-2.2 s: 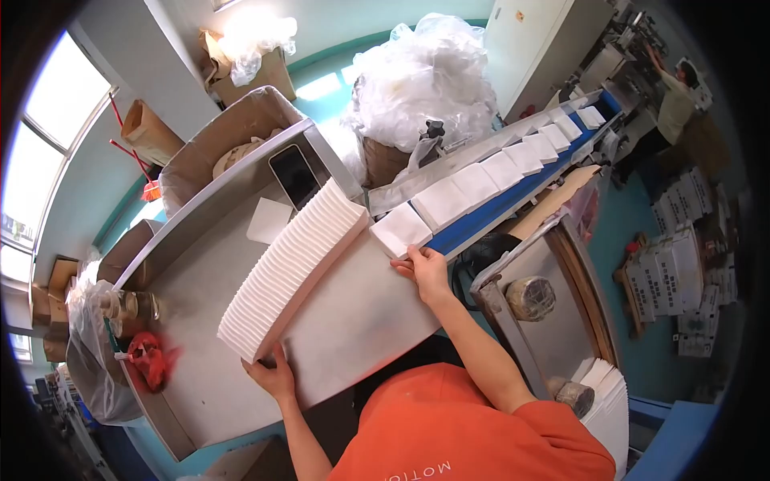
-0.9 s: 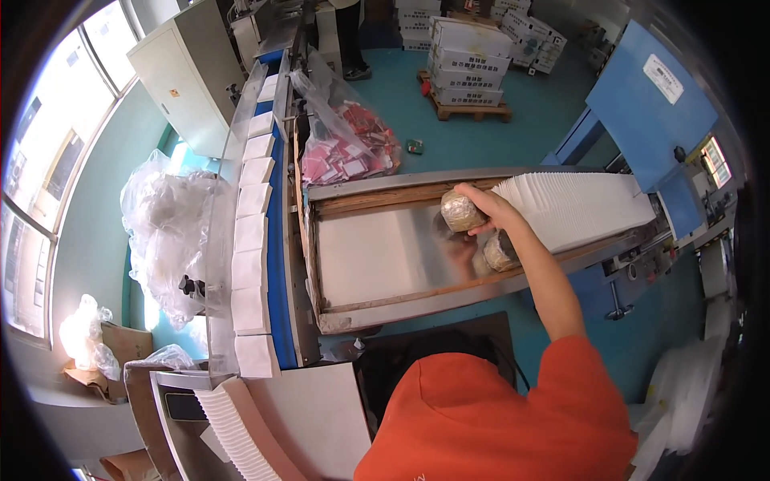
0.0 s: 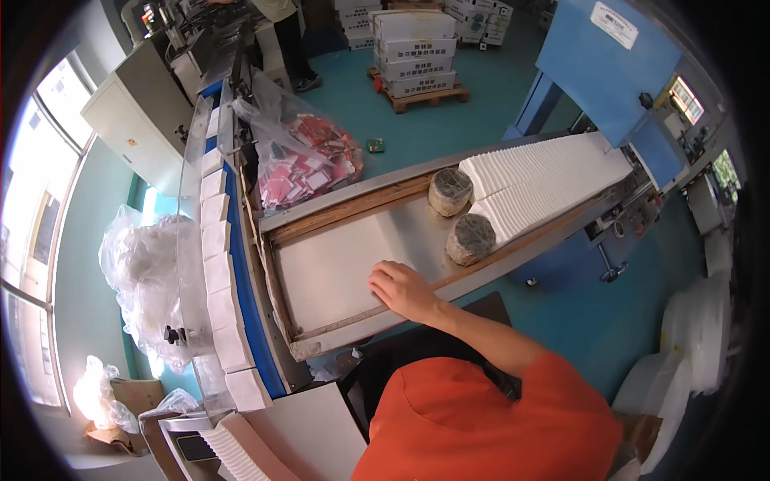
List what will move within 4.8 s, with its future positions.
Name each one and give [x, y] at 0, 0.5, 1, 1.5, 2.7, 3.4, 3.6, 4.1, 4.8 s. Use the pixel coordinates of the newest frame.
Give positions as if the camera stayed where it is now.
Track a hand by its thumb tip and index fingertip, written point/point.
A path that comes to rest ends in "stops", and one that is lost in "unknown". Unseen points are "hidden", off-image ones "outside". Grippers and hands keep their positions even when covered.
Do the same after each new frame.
long stack of folded white napkins: [244, 453] [232, 440] [239, 449] [261, 467] [266, 469] [270, 480] outside [264, 472] [322, 479]
left hand: outside [289, 473]/[279, 474] outside outside outside outside outside outside outside
right hand: [373, 289]/[375, 284] [308, 325]/[316, 323] [310, 324]/[316, 322] [317, 321]/[321, 319] [297, 328]/[296, 328] [229, 428]/[225, 410] [243, 435]/[235, 417] [250, 449]/[232, 425] [287, 430]/[297, 425]

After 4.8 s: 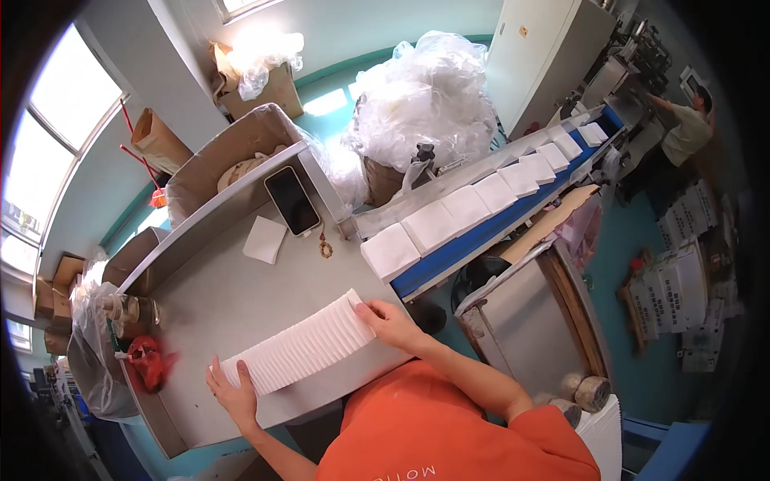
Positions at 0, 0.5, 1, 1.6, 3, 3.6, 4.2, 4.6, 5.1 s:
long stack of folded white napkins: [298, 346] [301, 348] [306, 348] [306, 345] stops
folded white napkin packet: hidden hidden hidden hidden hidden [351, 301] [366, 294] [447, 207] [447, 207]
left hand: [239, 364]/[214, 358] [240, 363]/[215, 356] [240, 364]/[215, 357] [241, 362]/[215, 355] [259, 356]/[224, 353] [258, 356]/[224, 353] [258, 356]/[225, 354] [267, 353]/[232, 352] [268, 352]/[232, 352]
right hand: [359, 308]/[358, 310] [369, 307]/[384, 282] [372, 305]/[379, 285] [371, 303]/[386, 277] [377, 294]/[377, 301] [375, 289]/[375, 280] [386, 294]/[386, 290] [382, 294]/[375, 297] [383, 289]/[378, 284]

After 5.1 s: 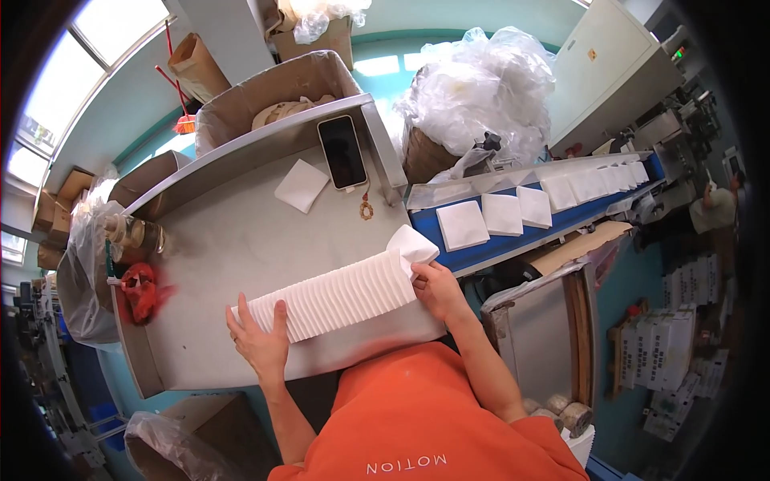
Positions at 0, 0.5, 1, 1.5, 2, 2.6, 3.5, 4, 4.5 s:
folded white napkin packet: [413, 248] [535, 201] [535, 201] [535, 201] [535, 201] hidden hidden hidden hidden
folded white napkin packet: hidden hidden hidden [418, 266] [431, 247] [447, 230] [447, 230] hidden hidden
folded white napkin packet: hidden hidden hidden hidden hidden hidden [417, 259] [482, 219] [482, 219]
left hand: [279, 305]/[238, 297] [279, 304]/[238, 295] [291, 309]/[246, 292] [288, 306]/[241, 294] [289, 309]/[242, 293] [299, 310]/[251, 290] [294, 308]/[247, 290] [300, 307]/[251, 289] [305, 307]/[256, 287]
right hand: [414, 264]/[409, 257] [395, 267]/[397, 265] [431, 256]/[423, 262] [416, 266]/[423, 253] [439, 251]/[427, 256] [439, 254]/[429, 260] [421, 263]/[415, 262] [409, 277]/[399, 281] [397, 270]/[390, 271]

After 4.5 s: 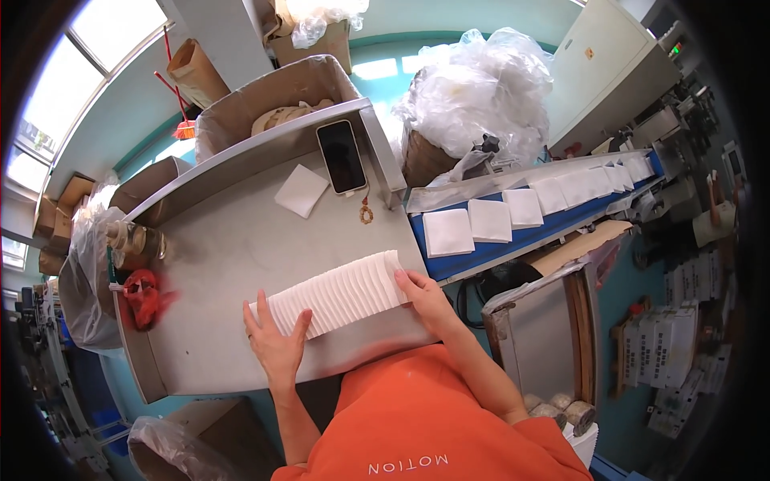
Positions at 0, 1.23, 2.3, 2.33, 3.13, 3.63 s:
folded white napkin packet: hidden hidden [412, 270] [419, 259] [477, 221] [477, 221]
right hand: [398, 274]/[390, 275] [414, 277]/[404, 281] [409, 273]/[403, 278] [416, 267]/[409, 272] [382, 281]/[387, 270] [390, 273]/[386, 271]

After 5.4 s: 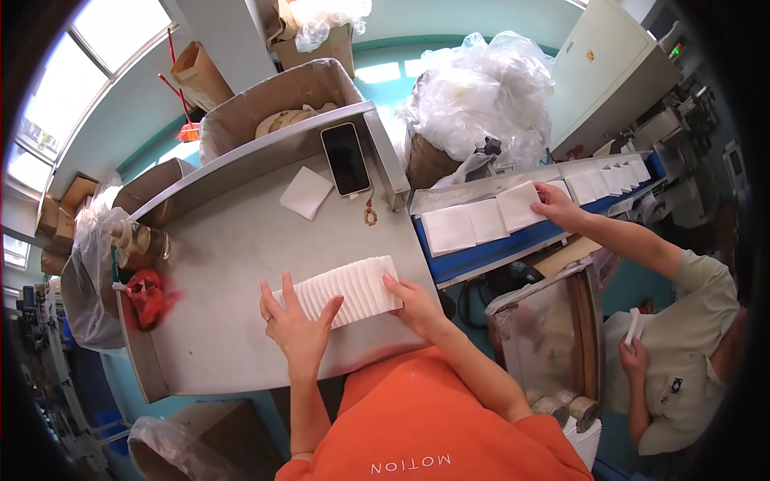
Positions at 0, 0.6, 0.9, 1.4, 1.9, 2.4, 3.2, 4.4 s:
long stack of folded white napkins: [339, 295] [344, 295] [342, 296] [346, 297] [355, 295] [355, 291] [338, 296] [351, 289]
left hand: [336, 300]/[282, 278] [349, 303]/[299, 275] [353, 302]/[299, 275] [349, 303]/[296, 275] [353, 312]/[306, 278] [352, 311]/[305, 279] [369, 293]/[317, 262] [361, 297]/[317, 269]
right hand: [387, 277]/[377, 281] [386, 281]/[385, 278] [388, 289]/[380, 289] [390, 294]/[388, 290] [398, 277]/[395, 278] [422, 268]/[414, 269] [384, 293]/[376, 292] [383, 282]/[384, 278]

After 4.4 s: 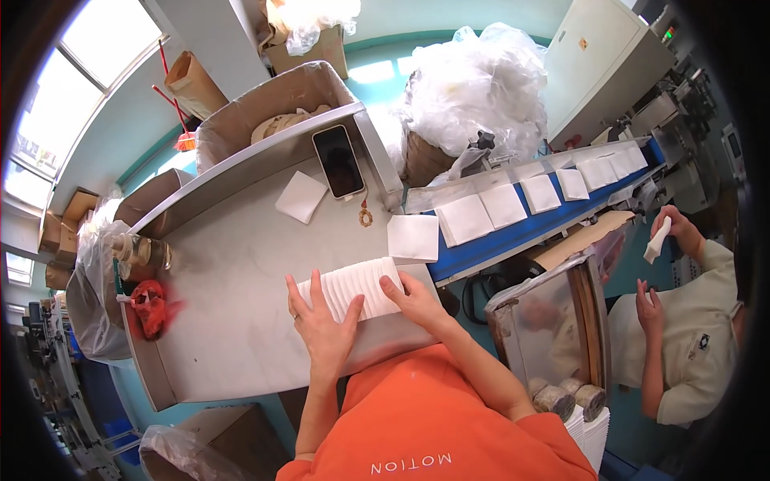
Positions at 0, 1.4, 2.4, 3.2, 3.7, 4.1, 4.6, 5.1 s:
long stack of folded white napkins: [349, 291] [342, 298] [332, 302] [340, 301] [344, 299] [369, 292] [371, 285] [373, 286]
folded white napkin packet: hidden hidden [415, 276] [572, 203] stops
left hand: [359, 299]/[314, 273] [377, 294]/[325, 263] [344, 302]/[308, 272] [346, 300]/[311, 273] [352, 296]/[314, 272] [377, 289]/[340, 262] [373, 286]/[341, 258] [357, 295]/[314, 271]
right hand: [380, 284]/[382, 279] [379, 295]/[368, 299] [414, 271]/[409, 270] [566, 199]/[588, 202] [495, 207]/[498, 204] [400, 268]/[403, 267] [377, 294]/[390, 281] [413, 283]/[402, 287]

